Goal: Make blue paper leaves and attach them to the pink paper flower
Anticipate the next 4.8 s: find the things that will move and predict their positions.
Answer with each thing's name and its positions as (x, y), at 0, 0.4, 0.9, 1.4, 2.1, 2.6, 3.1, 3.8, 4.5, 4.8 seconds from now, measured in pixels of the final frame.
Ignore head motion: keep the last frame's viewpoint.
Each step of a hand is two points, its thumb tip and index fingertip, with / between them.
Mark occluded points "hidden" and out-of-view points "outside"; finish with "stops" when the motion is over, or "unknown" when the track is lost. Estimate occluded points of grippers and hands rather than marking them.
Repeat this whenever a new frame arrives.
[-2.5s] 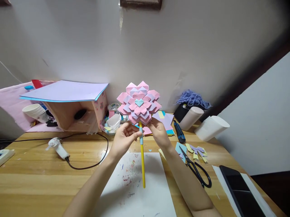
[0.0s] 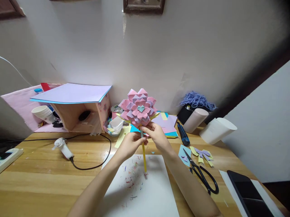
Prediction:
left hand: (148, 138)/(149, 142) (149, 136)/(148, 141) (149, 137)/(146, 144) (148, 137)/(146, 143) (149, 137)/(148, 143) (147, 135)/(145, 143) (147, 136)/(148, 143) (143, 129)/(142, 125) (140, 129)/(141, 124) (140, 130)/(141, 125)
right hand: (141, 127)/(138, 124) (143, 125)/(140, 122) (143, 123)/(142, 123) (143, 124)/(142, 124) (143, 123)/(142, 123) (142, 125)/(142, 125) (142, 124)/(143, 128) (142, 124)/(141, 125) (147, 127)/(143, 122) (149, 123)/(146, 123)

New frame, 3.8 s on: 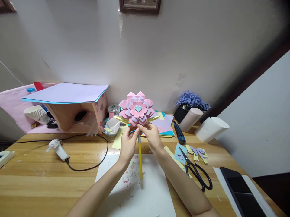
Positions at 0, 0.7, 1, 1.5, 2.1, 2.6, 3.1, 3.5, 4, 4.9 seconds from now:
pink paper flower with yellow stem: (137, 111) (134, 111) (135, 111) (138, 112) (136, 112) (136, 112) (141, 111) (135, 114) (131, 116) (130, 115)
left hand: (139, 129)/(139, 125) (137, 129)/(138, 124) (136, 129)/(138, 124) (138, 130)/(140, 125) (138, 130)/(140, 124) (137, 130)/(137, 125) (127, 123)/(130, 123) (122, 120)/(124, 124) (119, 119)/(123, 124) (125, 122)/(125, 120)
right hand: (138, 124)/(138, 125) (143, 127)/(140, 122) (146, 123)/(143, 123) (147, 123)/(144, 122) (145, 128)/(142, 124) (137, 127)/(135, 125) (138, 125)/(137, 123) (135, 129)/(134, 127) (132, 131)/(132, 131) (134, 130)/(133, 126)

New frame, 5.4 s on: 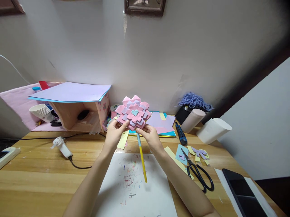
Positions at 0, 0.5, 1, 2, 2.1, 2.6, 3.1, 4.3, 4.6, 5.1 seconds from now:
pink paper flower with yellow stem: (134, 115) (134, 115) (137, 113) (137, 113) (137, 112) (147, 106) (146, 92) (152, 87) stops
left hand: (129, 121)/(129, 118) (129, 121)/(128, 119) (124, 117)/(128, 121) (124, 119)/(123, 124) (123, 120)/(122, 123) (150, 137)/(150, 140) (153, 128)/(152, 131) (146, 138)/(149, 140) (145, 138)/(149, 140) (150, 137)/(152, 137)
right hand: (137, 128)/(135, 125) (136, 128)/(133, 128) (138, 127)/(136, 127) (139, 125)/(136, 126) (140, 125)/(136, 126) (147, 120)/(144, 120) (150, 120)/(145, 121) (149, 106)/(149, 105) (151, 111)/(151, 108) (178, 133)/(180, 135)

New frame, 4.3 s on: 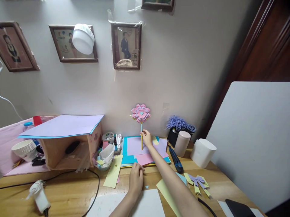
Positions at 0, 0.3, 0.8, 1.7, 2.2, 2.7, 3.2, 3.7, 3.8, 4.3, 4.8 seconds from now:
light blue paper sheet: hidden hidden hidden hidden hidden hidden hidden (160, 148) (163, 148) (187, 180) (158, 214)
pink and lavender paper sheets: (142, 149) (142, 149) (142, 149) (154, 145) (151, 144) (151, 144) (150, 143) (147, 142) (147, 142) (147, 150) (147, 150)
left hand: (140, 170)/(144, 172) (139, 170)/(143, 172) (144, 168)/(146, 168) (144, 149)/(144, 151) (143, 149)/(143, 151) (147, 154)/(147, 151) (149, 150)/(150, 152) (147, 148)/(147, 149) (147, 148)/(147, 149) (161, 158)/(169, 165) (143, 201)/(144, 201)
right hand: (141, 132)/(141, 131) (143, 137)/(143, 134) (172, 160)/(174, 162) (165, 144)/(163, 144) unknown

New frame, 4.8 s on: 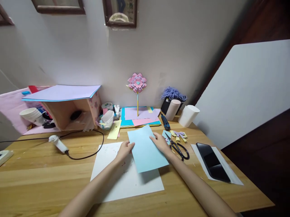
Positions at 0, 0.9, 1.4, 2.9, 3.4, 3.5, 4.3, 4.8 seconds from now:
light blue paper sheet: (147, 149) (138, 157) (135, 148) (132, 145) (131, 150) (131, 150) (129, 146) (124, 161)
left hand: (136, 143)/(138, 144) (133, 144)/(135, 146) (136, 133)/(136, 136) (132, 131)/(132, 134) (132, 129)/(131, 131) (132, 128)/(131, 131) (129, 127)/(128, 131) (134, 130)/(127, 135)
right hand: (150, 136)/(149, 135) (144, 156)/(136, 153) (139, 128)/(138, 127) (150, 118)/(148, 121) (141, 124)/(141, 127) (142, 123)/(141, 126) (138, 129)/(138, 132) (129, 142)/(131, 147)

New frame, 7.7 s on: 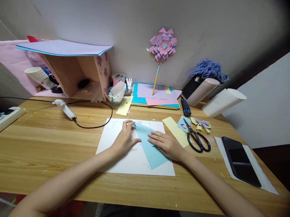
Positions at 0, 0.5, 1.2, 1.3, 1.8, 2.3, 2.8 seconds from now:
light blue paper sheet: (151, 147) (151, 147) (151, 148) (151, 148) (151, 148) (156, 143) (140, 128)
left hand: (140, 140)/(137, 124) (140, 139)/(138, 124) (141, 139)/(137, 125) (141, 139)/(137, 125) (136, 129)/(135, 121) (140, 120)/(137, 121) (151, 102)/(144, 108)
right hand: (157, 145)/(148, 140) (157, 146)/(147, 142) (157, 146)/(147, 143) (157, 146)/(147, 143) (158, 146)/(148, 142) (146, 127)/(146, 123) (154, 100)/(153, 99)

